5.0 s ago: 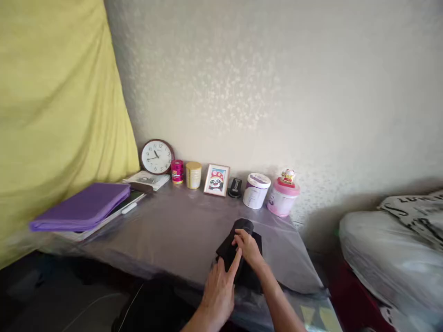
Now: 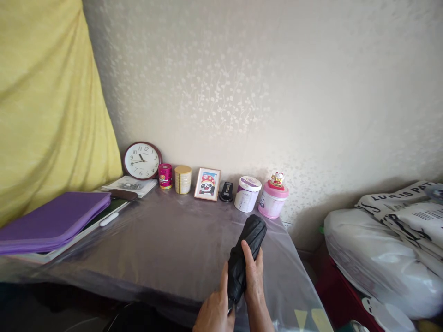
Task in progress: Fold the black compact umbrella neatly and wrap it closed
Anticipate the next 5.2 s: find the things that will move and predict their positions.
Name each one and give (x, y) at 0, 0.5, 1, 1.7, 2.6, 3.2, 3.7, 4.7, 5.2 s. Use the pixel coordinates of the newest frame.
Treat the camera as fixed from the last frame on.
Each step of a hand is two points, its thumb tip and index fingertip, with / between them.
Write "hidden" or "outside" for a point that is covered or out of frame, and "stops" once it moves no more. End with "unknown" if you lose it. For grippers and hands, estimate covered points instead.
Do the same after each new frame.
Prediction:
black compact umbrella: (244, 255) (242, 257) (242, 261) (243, 261) (236, 252) (233, 258) (232, 259) (231, 265) (234, 267)
left hand: (237, 310)/(226, 265) (236, 311)/(228, 268) (246, 317)/(243, 274) (243, 314)/(236, 272) (228, 280)/(223, 248) (223, 286)/(229, 260) (220, 290)/(228, 265) (206, 304)/(219, 266) (207, 306)/(218, 268)
right hand: (245, 244)/(248, 239) (244, 244)/(246, 237) (249, 243)/(240, 243) (247, 246)/(244, 242) (237, 249)/(248, 240) (239, 259)/(235, 255) (231, 254)/(227, 255) (231, 256)/(222, 248) (248, 269)/(242, 263)

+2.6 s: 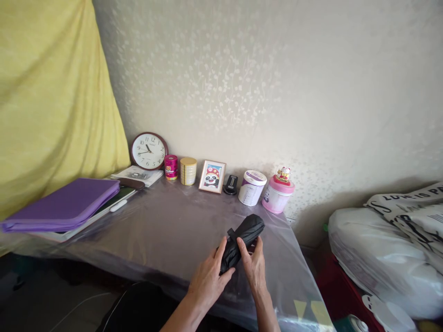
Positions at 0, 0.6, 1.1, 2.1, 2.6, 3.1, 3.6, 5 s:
black compact umbrella: (239, 243) (236, 248) (235, 250) (234, 255) (237, 257) (237, 256) (235, 255) (226, 249)
left hand: (230, 269)/(226, 238) (225, 273)/(232, 250) (223, 277)/(231, 255) (209, 289)/(222, 255) (210, 291)/(221, 257) (210, 291)/(228, 256) (210, 284)/(224, 253) (194, 262)/(206, 238)
right hand: (241, 240)/(251, 232) (242, 249)/(238, 246) (235, 245)/(231, 246) (234, 247)/(226, 238) (251, 259)/(245, 253) (249, 256)/(245, 252) (264, 272)/(260, 269) (277, 276)/(270, 271)

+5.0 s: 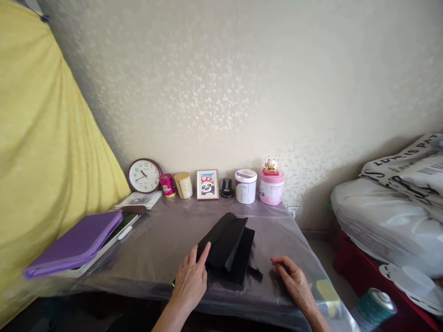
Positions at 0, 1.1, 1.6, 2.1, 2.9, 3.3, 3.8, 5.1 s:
black compact umbrella: (225, 249) (246, 231) (244, 235) (243, 240) (254, 256) (251, 256) (251, 259) (252, 260)
left hand: (197, 267)/(205, 243) (225, 261)/(220, 260) (225, 263)/(220, 264) (232, 266)/(233, 249) (229, 281)/(228, 250) (230, 284)/(227, 252) (221, 286)/(229, 252) (221, 290)/(229, 260)
right hand: (276, 263)/(271, 261) (288, 258)/(281, 252) unknown

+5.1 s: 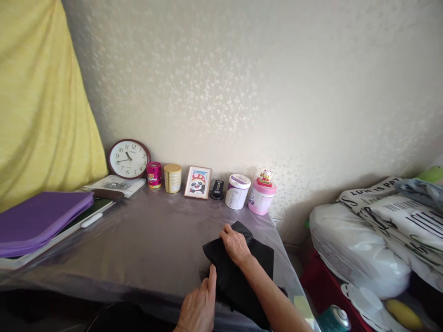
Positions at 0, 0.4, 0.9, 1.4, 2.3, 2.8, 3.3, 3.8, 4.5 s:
left hand: (201, 299)/(213, 267) (205, 305)/(220, 267) (208, 303)/(218, 263) (209, 300)/(218, 262) (210, 300)/(218, 261) (210, 300)/(218, 264) (213, 291)/(211, 269) (214, 297)/(226, 262) (208, 313)/(224, 262)
right hand: (224, 236)/(223, 239) (222, 248)/(219, 249) (231, 235)/(227, 238) (255, 229)/(253, 228) (263, 261)/(259, 260) (236, 234)/(234, 229) (228, 234)/(226, 232) (222, 251)/(215, 248) (238, 222)/(234, 224)

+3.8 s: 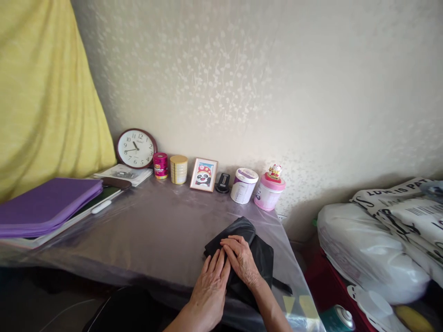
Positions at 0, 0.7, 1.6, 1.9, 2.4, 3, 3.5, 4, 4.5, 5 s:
left hand: (218, 290)/(231, 257) (211, 305)/(228, 256) (212, 297)/(227, 254) (211, 297)/(226, 254) (214, 297)/(225, 256) (216, 290)/(220, 258) (231, 280)/(237, 258) (219, 277)/(229, 252) stops
right hand: (228, 246)/(220, 242) (244, 217)/(240, 219) (271, 257)/(268, 257) (266, 253)/(260, 254) (247, 226)/(244, 226) (231, 226)/(233, 221) (226, 230)/(222, 228) (229, 243)/(223, 239) (240, 217)/(235, 216) (242, 226)/(238, 221)

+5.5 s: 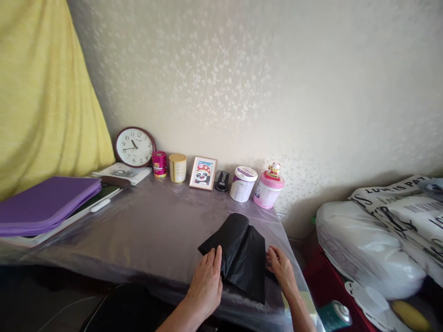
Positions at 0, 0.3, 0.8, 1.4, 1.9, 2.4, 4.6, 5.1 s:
black compact umbrella: (234, 254) (234, 253) (233, 252) (230, 250) (230, 251) (230, 249) (253, 251) (236, 248)
left hand: (214, 279)/(220, 248) (214, 278)/(220, 247) (212, 282)/(220, 249) (214, 278)/(220, 251) (216, 271)/(216, 255) (215, 283)/(225, 250) (218, 263)/(219, 252) (211, 267)/(210, 242)

